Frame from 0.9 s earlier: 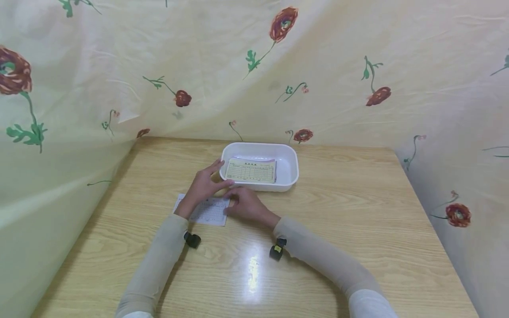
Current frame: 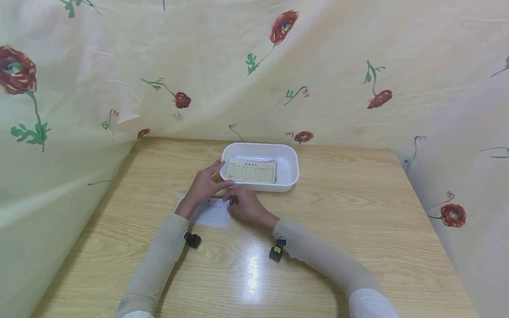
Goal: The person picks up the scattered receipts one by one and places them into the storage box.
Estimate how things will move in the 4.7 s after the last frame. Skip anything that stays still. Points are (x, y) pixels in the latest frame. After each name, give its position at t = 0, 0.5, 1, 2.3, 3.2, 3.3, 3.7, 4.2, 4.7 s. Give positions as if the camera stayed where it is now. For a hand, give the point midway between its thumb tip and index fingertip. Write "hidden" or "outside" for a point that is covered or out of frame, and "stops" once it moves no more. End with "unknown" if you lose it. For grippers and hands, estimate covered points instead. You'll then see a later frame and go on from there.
white paper receipt: (205, 213) (213, 220) (214, 221) (232, 221) (236, 193) (237, 187) (245, 168) (254, 157) (255, 154)
right hand: (235, 205) (238, 201) (239, 207) (261, 205) (271, 180) (273, 175) (281, 159) (288, 149) (288, 146)

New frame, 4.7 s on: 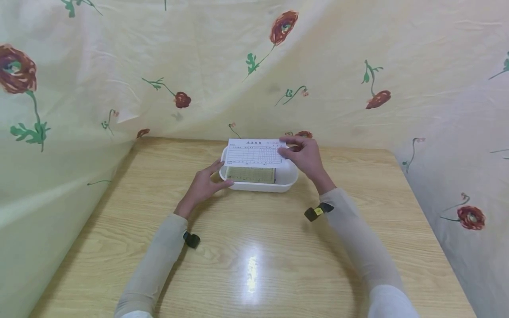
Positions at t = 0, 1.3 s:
white paper receipt: (255, 153) (250, 166)
right hand: (287, 145) (277, 157)

